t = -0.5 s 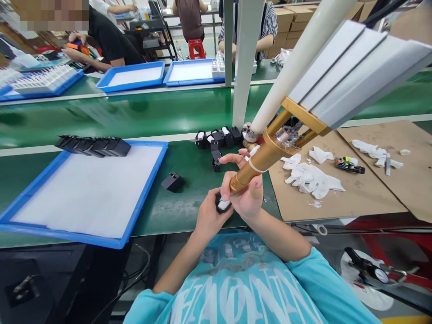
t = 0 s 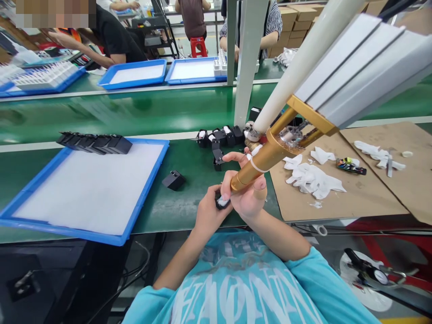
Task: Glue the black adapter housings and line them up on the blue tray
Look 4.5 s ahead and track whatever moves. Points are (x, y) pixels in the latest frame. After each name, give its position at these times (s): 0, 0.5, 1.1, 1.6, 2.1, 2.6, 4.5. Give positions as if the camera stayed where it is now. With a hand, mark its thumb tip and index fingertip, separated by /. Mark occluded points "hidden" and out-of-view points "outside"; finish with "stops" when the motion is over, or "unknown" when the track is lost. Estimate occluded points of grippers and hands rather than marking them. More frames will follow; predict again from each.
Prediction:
gold and silver glue dispenser: (293, 133) (299, 129) (306, 129) (306, 129) (310, 130) (307, 126) hidden
black adapter housing: (221, 199) (213, 198) (214, 193) (215, 198) (220, 199) (220, 199) (141, 146)
left hand: (230, 201)/(222, 191) (220, 202)/(214, 191) (214, 193)/(220, 185) (217, 199)/(220, 190) (223, 197)/(222, 191) (220, 202)/(221, 190) (149, 148)/(138, 133)
right hand: (263, 177)/(246, 156) (276, 168)/(256, 158) (289, 163)/(273, 156) (290, 162)/(276, 154) stops

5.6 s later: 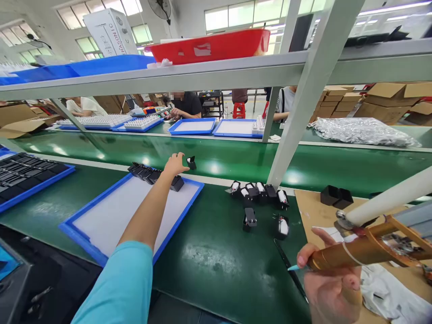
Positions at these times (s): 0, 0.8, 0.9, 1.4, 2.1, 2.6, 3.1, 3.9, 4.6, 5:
gold and silver glue dispenser: (391, 241) (397, 244) (394, 240) (394, 237) (374, 240) (364, 238) (365, 242) (359, 243) (380, 233) (381, 235)
black adapter housing: (191, 163) (236, 236) (246, 272) (255, 302) (243, 290) (248, 303) (247, 298) (250, 295) (248, 273) (265, 279)
left hand: (189, 171)/(184, 164) (228, 232)/(227, 219) (238, 263)/(232, 251) (246, 290)/(259, 273) (239, 278)/(235, 259) (248, 284)/(242, 268) (248, 284)/(241, 268) (255, 285)/(248, 269) (248, 262)/(250, 245) (245, 271)/(255, 248)
right hand: (351, 273)/(345, 241) (350, 273)/(340, 244) (350, 275)/(339, 246) (345, 272)/(338, 244) (323, 275)/(308, 243) (313, 275)/(290, 240) (313, 278)/(289, 241) (307, 285)/(285, 246) (337, 271)/(319, 238) (343, 273)/(325, 245)

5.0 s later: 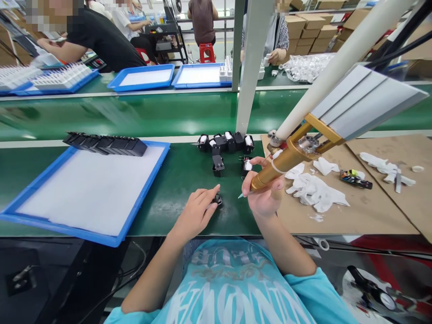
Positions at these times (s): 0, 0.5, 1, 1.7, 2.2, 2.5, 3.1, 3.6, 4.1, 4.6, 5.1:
gold and silver glue dispenser: (311, 141) (312, 142) (309, 140) (307, 142) (307, 144) (305, 144) (298, 147) (302, 143) (312, 140) (309, 140) (278, 140)
black adapter housing: (217, 200) (220, 199) (203, 197) (140, 152) (145, 144) stops
black adapter housing: (203, 142) (203, 142) (203, 142) (203, 142) (203, 142) (203, 142) (197, 141) (174, 172) (178, 196) (187, 206) (195, 208)
left hand: (214, 204)/(221, 186) (221, 203)/(224, 197) (201, 189)/(205, 184) (149, 155)/(144, 146) (162, 160)/(157, 159) (165, 159)/(164, 159) (204, 145)/(195, 134) (174, 174)/(180, 160) (182, 207)/(179, 186) (190, 209)/(193, 196) (202, 209)/(197, 199)
right hand: (278, 179)/(270, 164) (279, 180)/(272, 165) (279, 178)/(273, 164) (277, 179)/(272, 160) (277, 179)/(272, 162) (277, 179)/(271, 164) (277, 180)/(270, 165) (276, 180)/(273, 164) (277, 180)/(274, 161) (272, 178)/(269, 158) (236, 186)/(229, 164)

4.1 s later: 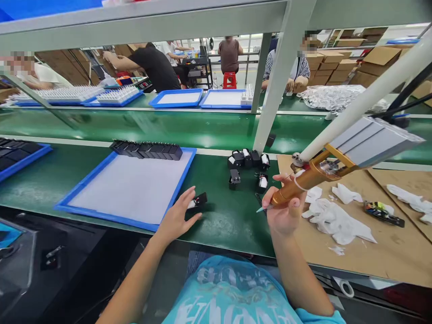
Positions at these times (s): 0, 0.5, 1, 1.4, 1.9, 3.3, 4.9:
gold and silver glue dispenser: (329, 165) (326, 164) (297, 161) (304, 161) (303, 162) (318, 165) (323, 167)
black adapter housing: (196, 202) (203, 212) (210, 216) (219, 219) (222, 215) (230, 206) (181, 156)
left hand: (197, 213)/(199, 192) (204, 216)/(209, 204) (215, 219)/(211, 208) (225, 223)/(220, 213) (228, 218)/(221, 209) (230, 209)/(237, 192) (186, 160)/(180, 147)
right hand: (294, 197)/(291, 179) (289, 195)/(287, 177) (257, 196)/(251, 177) (263, 195)/(254, 182) (262, 196)/(255, 177) (290, 195)/(281, 181) (294, 196)/(289, 179)

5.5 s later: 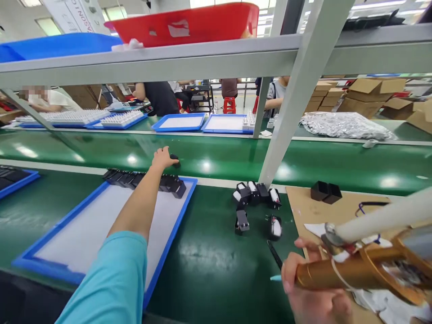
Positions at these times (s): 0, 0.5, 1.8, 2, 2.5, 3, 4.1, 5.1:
gold and silver glue dispenser: (391, 270) hidden (361, 253) (368, 257) (371, 265) (369, 272) (374, 247) (384, 246)
black adapter housing: (173, 159) (187, 153) (234, 307) (235, 313) (234, 308) (240, 305) (236, 296) (239, 282)
left hand: (178, 161)/(168, 150) (186, 162)/(181, 150) (237, 299)/(233, 275) (238, 304)/(235, 279) (238, 300)/(235, 275) (248, 298)/(245, 272) (236, 284)/(245, 260) (239, 283)/(241, 264)

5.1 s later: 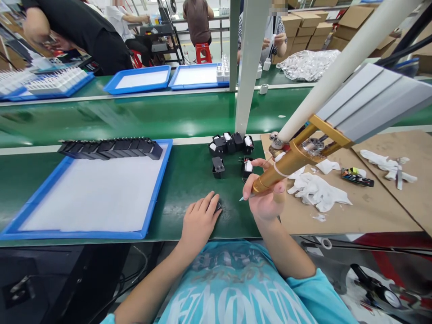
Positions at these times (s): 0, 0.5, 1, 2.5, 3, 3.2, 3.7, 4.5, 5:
gold and silver glue dispenser: (315, 143) (318, 143) (314, 144) (323, 144) (320, 144) (321, 143) (320, 143) (320, 144) (319, 113)
black adapter housing: (217, 206) (200, 206) hidden (128, 187) stops
black adapter housing: (217, 167) (217, 167) (217, 167) (217, 167) (211, 179) (208, 187) (201, 188) (206, 189) (224, 182)
left hand: (219, 209)/(220, 197) (193, 193)/(204, 186) unknown
right hand: (279, 181)/(271, 167) (282, 180)/(275, 163) (284, 180)/(280, 165) (288, 183)/(282, 163) (286, 183)/(281, 165) (287, 183)/(281, 166) (286, 182)/(280, 167) (283, 180)/(280, 165) (278, 157)/(291, 141)

